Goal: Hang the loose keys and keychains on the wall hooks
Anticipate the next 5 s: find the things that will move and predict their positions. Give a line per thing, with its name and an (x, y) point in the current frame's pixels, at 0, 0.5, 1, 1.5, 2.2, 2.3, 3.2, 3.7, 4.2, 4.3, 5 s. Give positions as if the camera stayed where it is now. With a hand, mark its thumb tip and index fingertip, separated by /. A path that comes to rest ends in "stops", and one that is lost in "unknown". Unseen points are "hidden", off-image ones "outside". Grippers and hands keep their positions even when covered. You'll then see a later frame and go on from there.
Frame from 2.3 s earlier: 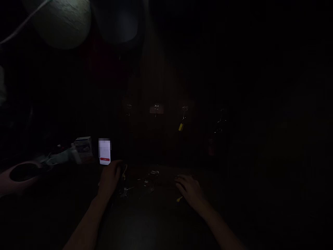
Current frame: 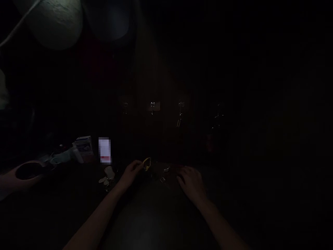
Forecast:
small dark keychain: hidden hidden hidden (159, 181) (164, 180) (165, 179) (178, 157) (183, 120) (183, 123) (183, 124) (180, 121)
keys with yellow cord: (148, 167) (169, 196) stops
left hand: (145, 164)/(146, 168) (152, 181)/(157, 177) (144, 175)/(146, 173) (157, 177)/(158, 179) (161, 179)/(163, 176) (162, 181)/(163, 177) (154, 174)/(153, 174) (154, 173)/(154, 173) (154, 173)/(155, 172) (154, 174)/(154, 172) (152, 173)/(152, 171)
right hand: (179, 175)/(176, 172) (170, 182)/(166, 180) (169, 182)/(166, 183) (161, 181)/(159, 182) (165, 172)/(166, 177) (166, 171)/(168, 176) (180, 149)/(181, 153) (185, 113)/(185, 117) (182, 114)/(183, 119) (183, 115)/(183, 119) (177, 144)/(174, 141)

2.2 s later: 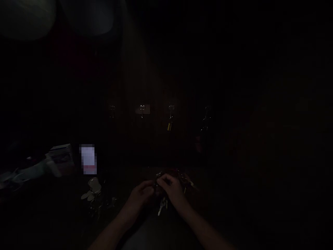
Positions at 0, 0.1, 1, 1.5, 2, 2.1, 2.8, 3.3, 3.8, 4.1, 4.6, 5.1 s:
small dark keychain: (157, 187) (158, 186) (170, 162) (174, 123) (174, 127) (174, 127) (171, 123) stops
left hand: (153, 187)/(156, 182) (155, 189)/(155, 184) (146, 181)/(145, 182) (145, 181)/(146, 180) (146, 182)/(146, 180) (146, 182)/(146, 180) (143, 182)/(143, 179) (142, 183)/(145, 182) (133, 187)/(138, 184) (120, 185)/(120, 177) (131, 188)/(135, 182) (142, 183)/(143, 181)
right hand: (157, 178)/(159, 184) (158, 177)/(160, 182) (172, 153)/(173, 157) (176, 116)/(176, 120) (173, 117)/(174, 122) (173, 118)/(173, 122) (168, 148)/(166, 145) (162, 174)/(159, 173) (159, 187)/(154, 189) (158, 186)/(154, 190) (159, 187)/(155, 190) (157, 185)/(153, 188)

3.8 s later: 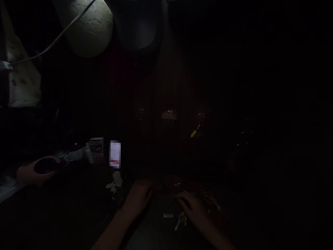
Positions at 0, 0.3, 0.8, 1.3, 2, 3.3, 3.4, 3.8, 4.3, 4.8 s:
black key on ring: hidden hidden hidden (164, 192) (171, 197) (199, 160) (201, 154) (205, 133) (202, 136) (199, 134)
left hand: (152, 191)/(156, 189) (139, 185)/(139, 177) (149, 191)/(154, 186) (162, 189)/(162, 186) (164, 189)/(169, 190) (168, 200)/(171, 196) (168, 201)/(172, 196) (166, 205)/(170, 195) (170, 206)/(175, 201) (166, 204)/(172, 200)
right hand: (178, 198)/(173, 199) (177, 197)/(173, 200) (178, 198)/(173, 200) (176, 196)/(172, 197) (176, 192)/(176, 199) (202, 157)/(200, 161) (204, 150)/(202, 154) (208, 125)/(206, 129) (204, 128)/(203, 133) (199, 144)/(199, 149)

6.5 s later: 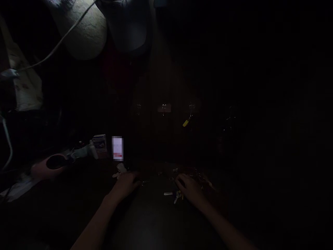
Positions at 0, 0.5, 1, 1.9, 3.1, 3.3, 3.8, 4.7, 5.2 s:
small ring of silver keys: hidden hidden hidden hidden hidden (160, 177) (165, 176) (174, 175) (177, 179)
bunch of silver keys: hidden hidden hidden hidden (150, 181) (150, 181) (159, 175) (161, 186) (161, 186)
left hand: (140, 181)/(143, 179) (138, 166)/(141, 161) (139, 171)/(144, 162) (133, 170)/(138, 163) (135, 169)/(136, 169) (141, 167)/(142, 166) (160, 166)/(159, 167) (173, 169)/(173, 170) (176, 172)/(177, 174)
right hand: (178, 180)/(175, 183) (177, 180)/(175, 183) (178, 180)/(176, 183) (179, 180)/(177, 184) (177, 181)/(176, 184) (177, 181)/(176, 184) (179, 176)/(175, 177) (179, 172)/(176, 171) (181, 177)/(178, 175)

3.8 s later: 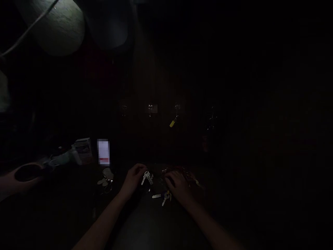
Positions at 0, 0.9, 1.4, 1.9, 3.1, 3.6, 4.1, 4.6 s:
small ring of silver keys: (153, 178) (162, 176) (165, 180) (164, 181) (183, 125) (180, 125) stops
bunch of silver keys: (147, 178) (140, 185) stops
left hand: (147, 168)/(147, 169) (160, 170)/(161, 171) (163, 173)/(164, 174) (162, 173)/(165, 173) (149, 166)/(151, 165) (148, 165)/(150, 165) (147, 165)/(149, 164) (140, 163)/(142, 162)
right hand: (166, 177)/(163, 177) (166, 173)/(163, 172) (169, 177)/(166, 176) (167, 177)/(164, 176) (182, 115)/(182, 118) (179, 115)/(178, 117) (179, 127)/(180, 123) (169, 167)/(165, 164)

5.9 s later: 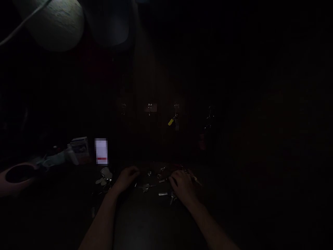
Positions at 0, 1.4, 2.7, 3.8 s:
keys with dark fob: (147, 187) (159, 179) (160, 181) (164, 178)
left hand: (140, 173)/(141, 175) (158, 172)/(160, 171) (159, 175)/(159, 173) (161, 174)/(161, 177)
right hand: (171, 177)/(168, 179) (162, 176)/(160, 173) (165, 177)/(162, 174) (170, 173)/(167, 173)

